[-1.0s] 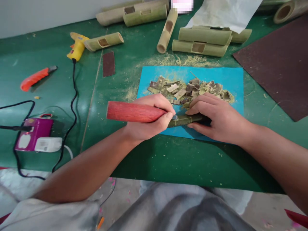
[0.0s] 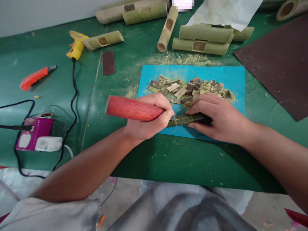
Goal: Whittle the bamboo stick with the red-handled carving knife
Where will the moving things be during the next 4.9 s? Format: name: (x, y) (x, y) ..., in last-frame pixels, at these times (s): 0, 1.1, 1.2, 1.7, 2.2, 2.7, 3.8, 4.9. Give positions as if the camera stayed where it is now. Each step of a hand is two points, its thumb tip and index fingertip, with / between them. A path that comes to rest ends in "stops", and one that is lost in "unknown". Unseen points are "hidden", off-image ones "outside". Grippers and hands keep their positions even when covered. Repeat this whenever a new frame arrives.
red-handled carving knife: (140, 111) (142, 112) (142, 112) (142, 112) (146, 114) (137, 113) (142, 114) (153, 116)
left hand: (173, 110)/(172, 118) (175, 110)/(174, 118) (175, 110)/(174, 119) (176, 110)/(175, 117) (177, 112)/(177, 120) (173, 112)/(171, 120) (176, 113)/(175, 121) (183, 125)/(188, 117)

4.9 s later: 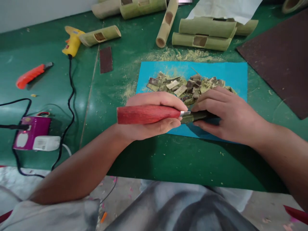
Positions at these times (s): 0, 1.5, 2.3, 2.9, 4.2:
red-handled carving knife: (152, 114) (158, 116) (151, 118) (159, 119) (160, 118)
thin dark green bamboo stick: (185, 119) (188, 120) (186, 119) (189, 120) (191, 120)
left hand: (183, 124)/(188, 116) (188, 126)/(190, 120) (182, 120)/(185, 121) (187, 124)/(190, 122) (187, 120)/(190, 119)

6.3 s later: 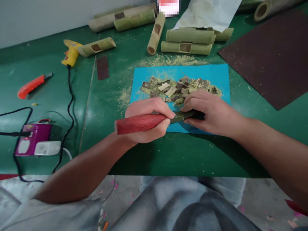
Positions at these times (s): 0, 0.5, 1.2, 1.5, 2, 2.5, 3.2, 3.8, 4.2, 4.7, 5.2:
red-handled carving knife: (144, 123) (135, 126) (135, 118) (135, 128) (135, 125) (139, 120) (143, 129) (130, 123) (135, 118) (145, 125) (146, 124)
thin dark green bamboo stick: (178, 117) (175, 117) (174, 117) (174, 118) (173, 119) (173, 119) (177, 118) (172, 118) (174, 115) (177, 115) (178, 116)
left hand: (171, 119)/(173, 121) (166, 119)/(166, 124) (165, 114)/(165, 117) (165, 123)/(168, 125) (165, 120)/(164, 125) (166, 119)/(167, 117) (171, 125)/(171, 130) (164, 118)/(163, 122) (167, 116)/(166, 110) (173, 129)/(174, 116) (173, 130)/(176, 120)
right hand: (186, 117)/(185, 118) (185, 118)/(184, 117) (182, 121)/(180, 115) (180, 120)/(179, 117) (180, 121)/(179, 118) (180, 121)/(179, 117) (180, 121)/(179, 119) (179, 120)/(178, 117) (183, 116)/(180, 113) (186, 115)/(180, 112) (182, 120)/(179, 114)

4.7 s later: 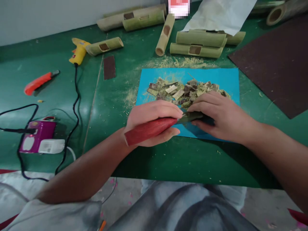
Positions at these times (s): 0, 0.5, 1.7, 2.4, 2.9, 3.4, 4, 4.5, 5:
red-handled carving knife: (154, 128) (155, 128) (155, 119) (156, 120) (162, 111) (168, 95) (165, 92) (169, 96) (160, 93)
left hand: (182, 134)/(184, 121) (182, 135)/(186, 125) (185, 112)/(181, 116) (186, 110)/(182, 115) (192, 105)/(183, 110) (188, 91)/(181, 107) (190, 86)/(181, 105) (197, 91)/(183, 107) (196, 88)/(179, 109)
right hand: (193, 119)/(187, 116) (190, 124)/(186, 117) (186, 122)/(192, 123) (185, 122)/(191, 123) (186, 120)/(190, 119) (183, 120)/(189, 120) stops

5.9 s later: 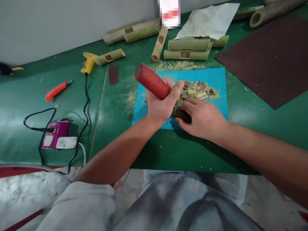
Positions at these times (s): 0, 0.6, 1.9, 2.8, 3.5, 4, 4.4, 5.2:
red-handled carving knife: (156, 85) (155, 91) (154, 85) (159, 90) (163, 90) (162, 88) (133, 78) (152, 111)
left hand: (183, 79)/(172, 100) (178, 84)/(176, 103) (185, 85)/(171, 105) (186, 84)/(175, 103) (188, 86)/(177, 102) (184, 88)/(172, 106) (158, 68)/(166, 94) (176, 111)/(174, 108)
right hand: (179, 117)/(183, 116) (182, 117)/(184, 115) (181, 117)/(185, 116) (183, 118)/(187, 117) (182, 117)/(185, 117) (180, 118)/(185, 118) (184, 113)/(182, 111) (187, 114)/(183, 111)

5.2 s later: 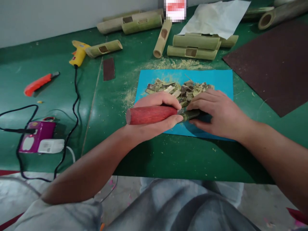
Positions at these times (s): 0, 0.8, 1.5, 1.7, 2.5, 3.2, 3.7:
red-handled carving knife: (155, 115) (154, 116) (154, 114) (156, 115) (158, 116) (158, 117) (171, 95)
left hand: (182, 115)/(180, 112) (181, 115)/(181, 111) (182, 115)/(181, 114) (182, 119)/(183, 117) (182, 121)/(182, 118) (185, 120)/(182, 117) (192, 97)/(181, 108)
right hand: (191, 118)/(186, 114) (187, 119)/(181, 115) (190, 120)/(186, 117) (191, 120)/(187, 118) (187, 123)/(182, 119) (189, 121)/(185, 117) (182, 121)/(184, 120)

